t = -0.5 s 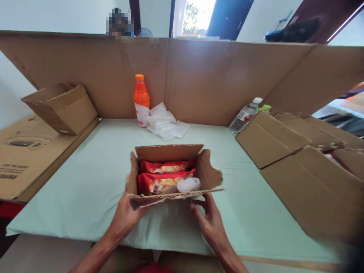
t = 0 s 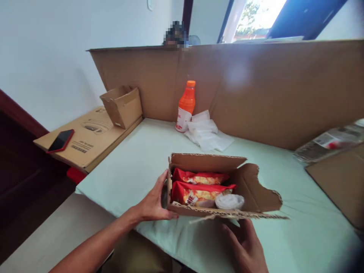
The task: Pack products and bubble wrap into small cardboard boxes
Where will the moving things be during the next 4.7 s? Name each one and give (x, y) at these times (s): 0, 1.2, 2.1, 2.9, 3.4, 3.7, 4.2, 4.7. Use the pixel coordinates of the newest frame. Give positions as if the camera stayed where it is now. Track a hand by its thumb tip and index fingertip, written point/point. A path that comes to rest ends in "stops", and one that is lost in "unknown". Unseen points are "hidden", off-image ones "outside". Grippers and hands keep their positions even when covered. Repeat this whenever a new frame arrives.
small cardboard box with red snack packs: (213, 190) hidden (116, 132) stops
small cardboard box with white and blue snack bags: outside outside outside outside outside (263, 232) (253, 226) (239, 213)
right hand: (225, 221)/(229, 210) (171, 185)/(168, 174) (163, 255)/(163, 234) outside outside outside outside/(284, 272) (271, 261)/(263, 250)

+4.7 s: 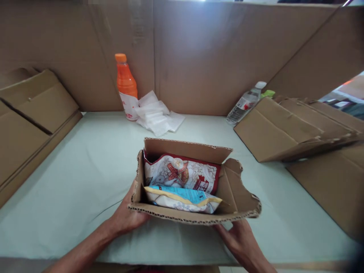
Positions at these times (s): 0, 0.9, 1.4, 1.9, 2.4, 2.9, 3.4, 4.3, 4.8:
small cardboard box with white and blue snack bags: (188, 184) (134, 143) (138, 146) (135, 141) (136, 142) (137, 142) (144, 140) (156, 141) (146, 133)
bubble wrap sheet: hidden (179, 115) (179, 115) (179, 115) (179, 115) (193, 124) (213, 165) (206, 161) (206, 161)
right hand: (213, 214)/(209, 206) (172, 164)/(171, 150) (177, 162)/(174, 150) (174, 167)/(172, 149) (190, 142)/(181, 138) (205, 129)/(199, 125) (224, 161)/(223, 159) (178, 170)/(180, 158) (212, 159)/(203, 148)

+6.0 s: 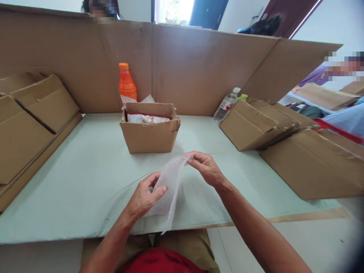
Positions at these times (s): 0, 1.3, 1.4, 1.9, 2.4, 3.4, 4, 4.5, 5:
bubble wrap sheet: (169, 188) (176, 195) (176, 199) (174, 188) (177, 185) (171, 188) (163, 191) (160, 189) (155, 190)
left hand: (165, 184)/(167, 178) (164, 170)/(172, 164) (173, 171)/(180, 161) (155, 191)/(158, 177) (155, 177)/(158, 166) (151, 190)/(148, 172) (154, 204)/(143, 190) (133, 219)/(141, 191) (147, 201)/(148, 188)
right hand: (186, 157)/(181, 160) (209, 208)/(201, 209) (210, 214)/(201, 215) (194, 180)/(191, 176) (198, 177)/(196, 169) (193, 176)/(191, 163) (171, 227)/(163, 206) (171, 213)/(164, 209) (178, 205)/(173, 194)

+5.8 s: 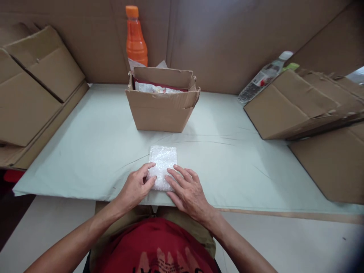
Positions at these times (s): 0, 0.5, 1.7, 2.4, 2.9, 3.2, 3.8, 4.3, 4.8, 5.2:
bubble wrap sheet: (163, 167) (159, 172) (166, 176) (171, 172) (203, 78) (161, 78) (157, 97) (157, 97) (153, 92) (157, 93)
left hand: (155, 176)/(156, 165) (150, 188)/(160, 174) (157, 178)/(160, 157) (145, 106)/(155, 91) (148, 133)/(155, 124) (153, 141)/(163, 132) (154, 141)/(162, 135) (154, 141)/(162, 135) (154, 140)/(161, 136) (138, 127)/(141, 117)
right hand: (169, 190)/(165, 178) (171, 185)/(162, 179) (173, 182)/(172, 161) (181, 170)/(180, 170) (212, 87)/(221, 81) (170, 78)/(172, 75) (167, 100)/(169, 98) (165, 104)/(167, 106) (164, 95)/(162, 99) (207, 65)/(203, 70)

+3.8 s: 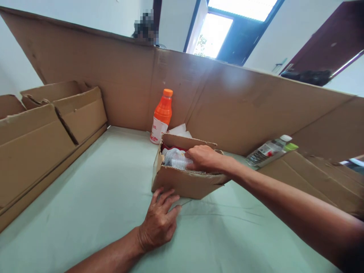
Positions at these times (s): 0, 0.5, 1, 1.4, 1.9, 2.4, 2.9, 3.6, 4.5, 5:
small cardboard box with white and blue snack bags: (187, 171) (187, 171) (187, 171) (187, 171) (201, 176) (164, 180) (111, 138) (103, 120) (123, 134) (123, 134)
bubble wrap sheet: (179, 161) (179, 161) (180, 161) (185, 164) (194, 172) (160, 180) (116, 130) (108, 115) hidden hidden
left hand: (170, 216)/(182, 210) (171, 215)/(182, 210) (171, 214)/(181, 210) (158, 199)/(165, 190) (175, 207)/(167, 180) (138, 232)/(126, 199) (120, 177)/(109, 159) (113, 153)/(110, 145) (134, 180)/(130, 175) (215, 272)/(216, 238)
right hand: (189, 166)/(190, 164) (186, 169)/(189, 172) (191, 167)/(187, 168) (245, 158)/(236, 157) (219, 197)/(218, 187) (186, 192)/(185, 178) (126, 164)/(132, 143) (112, 148)/(121, 137) (129, 272)/(128, 241) (271, 215)/(269, 203)

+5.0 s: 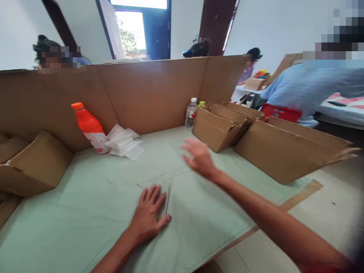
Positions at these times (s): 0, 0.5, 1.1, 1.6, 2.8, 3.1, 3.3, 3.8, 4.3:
small cardboard box with white carton: (213, 130) (212, 131) (189, 190) (183, 181) (112, 192) (109, 185) (108, 185) (75, 201) (77, 211)
bubble wrap sheet: hidden hidden hidden hidden (150, 141) (166, 156) stops
left hand: (167, 217)/(166, 194) outside/(226, 237) (145, 226)/(138, 202) (148, 213)/(145, 196) (101, 204)/(94, 200) (99, 204)/(93, 202) (93, 204)/(91, 203) (65, 217)/(61, 217) (72, 224)/(63, 227)
right hand: (184, 157)/(181, 150) (214, 126)/(213, 128) (252, 184)/(243, 176) unknown

